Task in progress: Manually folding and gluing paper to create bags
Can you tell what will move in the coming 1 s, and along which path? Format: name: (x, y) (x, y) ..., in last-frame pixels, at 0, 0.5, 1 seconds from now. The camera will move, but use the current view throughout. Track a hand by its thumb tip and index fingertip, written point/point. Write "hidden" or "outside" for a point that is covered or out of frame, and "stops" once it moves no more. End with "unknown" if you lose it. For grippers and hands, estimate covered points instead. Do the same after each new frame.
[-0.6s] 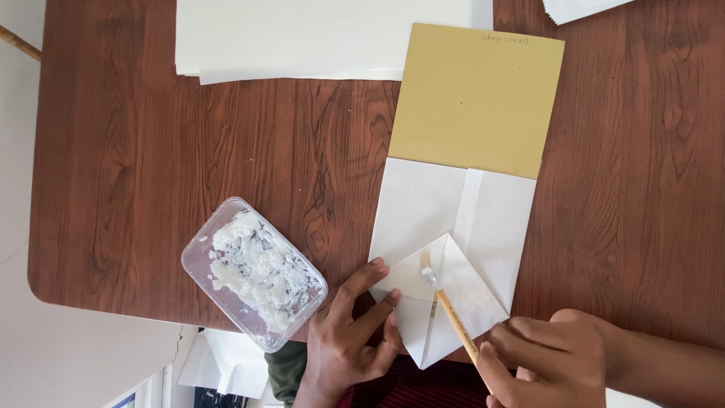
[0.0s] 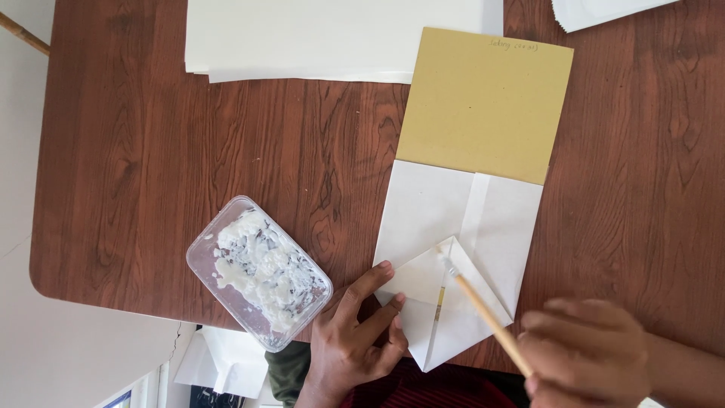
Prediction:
wooden-handled glue brush: (498, 329) (554, 286) hidden
left hand: (394, 315)/(401, 300) (374, 309)/(380, 302) (384, 316)/(385, 295)
right hand: (533, 367)/(544, 369) (597, 295)/(565, 285) unknown

